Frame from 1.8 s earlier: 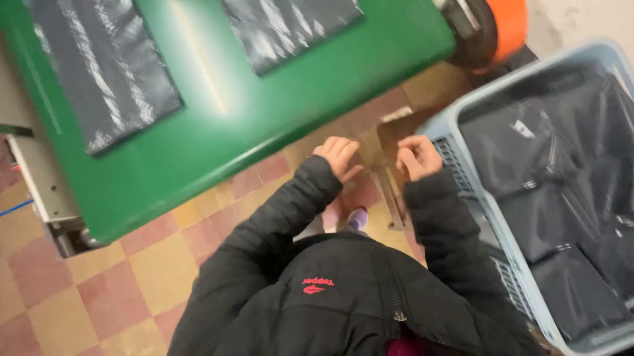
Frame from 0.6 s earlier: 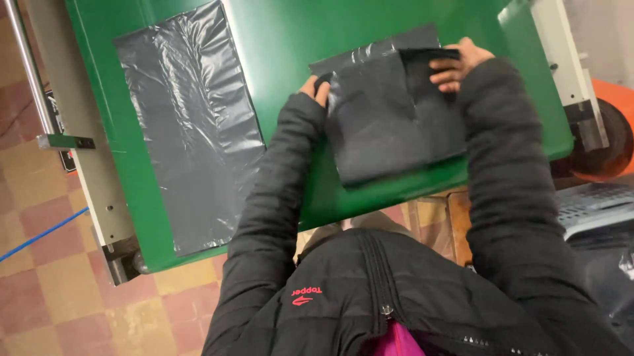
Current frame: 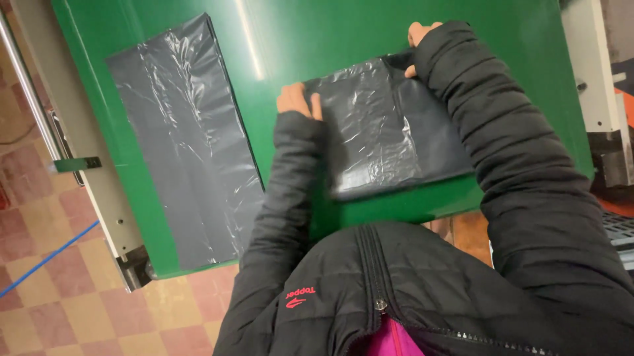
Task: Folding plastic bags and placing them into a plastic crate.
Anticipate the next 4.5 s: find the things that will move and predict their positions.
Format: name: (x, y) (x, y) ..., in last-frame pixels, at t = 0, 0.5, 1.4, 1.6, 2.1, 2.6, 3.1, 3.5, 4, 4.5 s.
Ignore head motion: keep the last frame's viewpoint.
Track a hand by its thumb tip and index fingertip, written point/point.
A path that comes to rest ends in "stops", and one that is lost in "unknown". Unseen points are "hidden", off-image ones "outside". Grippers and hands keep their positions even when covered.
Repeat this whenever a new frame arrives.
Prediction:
black plastic bag: (388, 127) (382, 152) (416, 145) (412, 145) (404, 146) stops
black plastic bag: (188, 143) (188, 143) (188, 143) (188, 143) (188, 143) (190, 202) (177, 198) (212, 124) (213, 111) (203, 135)
left hand: (316, 94)/(303, 85) (296, 132)/(333, 121) (395, 197)/(387, 191) (373, 127)/(377, 145) (357, 164)/(342, 161) (291, 256)/(274, 230) (235, 252)/(234, 244) (161, 111)/(154, 102) (152, 86)/(142, 85) (155, 133)/(194, 113)
right hand: (404, 72)/(413, 35) (429, 115)/(426, 107) (398, 203)/(386, 193) (424, 173)/(415, 166) (448, 167)/(456, 154) (311, 219)/(303, 192) (334, 223)/(330, 216) (259, 69)/(262, 57) (238, 55)/(234, 28) (246, 106)/(233, 101)

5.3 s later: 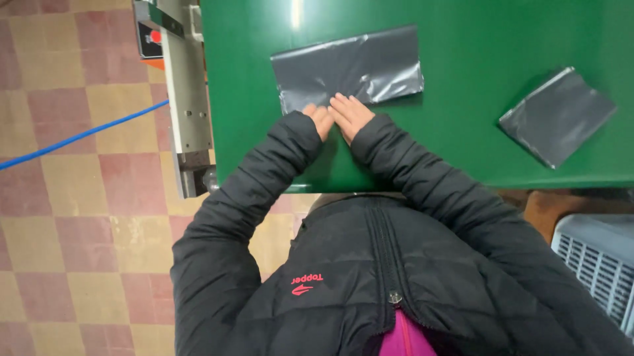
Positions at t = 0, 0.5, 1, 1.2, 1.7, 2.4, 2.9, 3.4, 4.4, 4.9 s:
black plastic bag: (349, 71) (351, 56) (372, 86) (374, 89) (439, 92) (509, 75) (505, 122) outside hidden hidden
black plastic bag: hidden hidden hidden hidden hidden hidden hidden hidden (468, 61) (556, 97)
left hand: (324, 125)/(326, 118) (310, 95)/(310, 91) (333, 73)/(327, 98) (347, 78)/(334, 80) (419, 102)/(414, 93) (508, 59)/(494, 42) (579, 144)/(615, 133) (612, 238)/outside (481, 206)/(486, 186) (486, 170)/(497, 163)
right hand: (343, 124)/(330, 106) (343, 95)/(330, 75) (387, 111)/(379, 99) (389, 110)/(387, 101) (459, 103)/(479, 88) (549, 82)/(593, 63) (607, 149)/outside outside (623, 304)/(633, 284) (567, 149)/(606, 154)

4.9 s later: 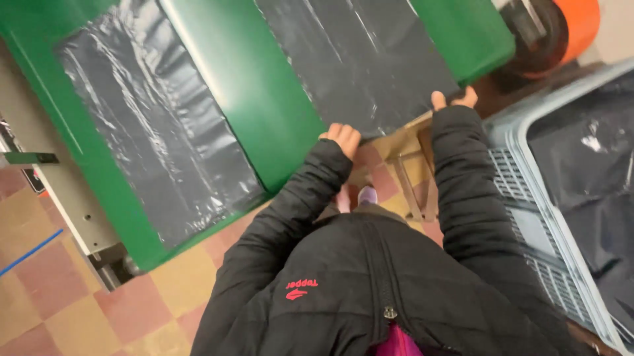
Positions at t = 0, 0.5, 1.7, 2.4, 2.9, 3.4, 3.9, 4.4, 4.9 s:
black plastic bag: (362, 59) (306, 50) (296, 62) (330, 69) (334, 86) (340, 61) stops
black plastic bag: (158, 124) (158, 124) (158, 124) (158, 124) (158, 124) (175, 150) (189, 128) (203, 106) (212, 96)
left hand: (351, 144)/(354, 134) (288, 91)/(290, 91) (220, 91)/(259, 68) (318, 146)/(317, 142) (313, 90)/(304, 94) (286, 162)/(257, 134) (249, 187)/(243, 177) (158, 145)/(156, 144) (131, 67)/(126, 68)
right hand: (436, 95)/(471, 85) (457, 69)/(454, 62) (351, 53)/(343, 46) (334, 128)/(321, 116) (362, 103)/(351, 101) (349, 125)/(344, 123) (273, 171)/(253, 159) (285, 91)/(283, 80) (208, 31)/(200, 8)

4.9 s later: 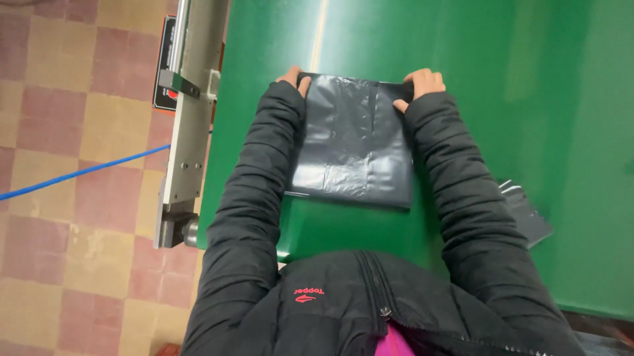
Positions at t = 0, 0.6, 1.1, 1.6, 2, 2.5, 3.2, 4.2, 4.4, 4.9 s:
black plastic bag: (353, 140) (343, 155) (351, 168) (378, 175) (382, 169) (508, 182) (480, 164) outside outside outside
left hand: (309, 79)/(300, 73) (278, 115)/(316, 122) (304, 200)/(299, 175) (340, 191)/(344, 191) (375, 161)/(361, 152) (491, 170)/(480, 159) (481, 148)/(468, 145) outside outside outside
right hand: (399, 97)/(409, 78) (392, 147)/(391, 141) (382, 203)/(379, 188) (369, 220)/(362, 207) (396, 186)/(385, 183) (541, 191)/(568, 189) (524, 165)/(538, 165) outside outside outside

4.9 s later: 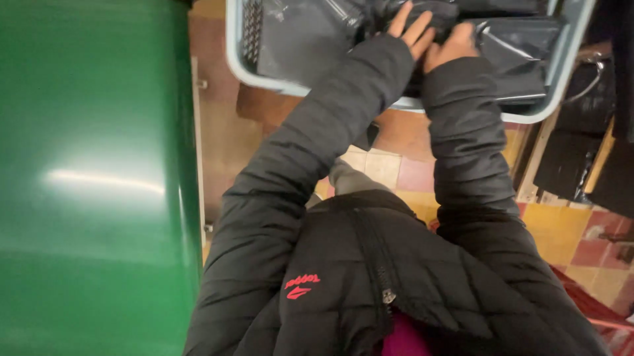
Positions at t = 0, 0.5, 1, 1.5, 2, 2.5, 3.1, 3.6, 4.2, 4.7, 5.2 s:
black plastic bag: hidden hidden outside outside outside outside outside outside outside (9, 2) outside
left hand: (410, 52)/(430, 28) (208, 122)/(199, 141) (138, 156)/(143, 159) (97, 78)/(61, 49) outside outside outside outside (96, 66)/(99, 61) outside/(6, 22) (56, 224)/(2, 225)
right hand: (439, 43)/(459, 32) (215, 98)/(210, 82) (184, 20)/outside outside outside outside outside outside (125, 63)/(113, 69) outside (57, 161)/(43, 145)

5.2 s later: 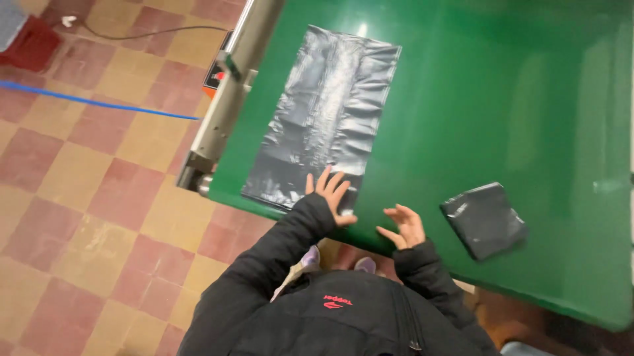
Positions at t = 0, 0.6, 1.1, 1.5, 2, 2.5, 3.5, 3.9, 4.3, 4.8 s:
black plastic bag: (325, 119) (324, 116) (337, 133) (339, 132) (337, 131) (330, 144) (368, 164) (393, 169) (478, 189) (447, 204)
left hand: (353, 221)/(345, 181) (322, 203)/(322, 194) (273, 142)/(275, 137) (303, 68)/(298, 63) (333, 106)/(329, 90) (264, 97)/(297, 110) (346, 147)/(337, 147) (384, 151)/(382, 140) (467, 167)/(460, 160) (449, 194)/(449, 174)
right hand: (403, 226)/(403, 210) (345, 197)/(345, 181) (386, 177)/(384, 162) (385, 100)/(398, 96) (374, 104)/(381, 92) (353, 160)/(353, 153) (374, 179)/(370, 181) (407, 183)/(416, 180) (509, 199)/(532, 200) (477, 218)/(499, 212)

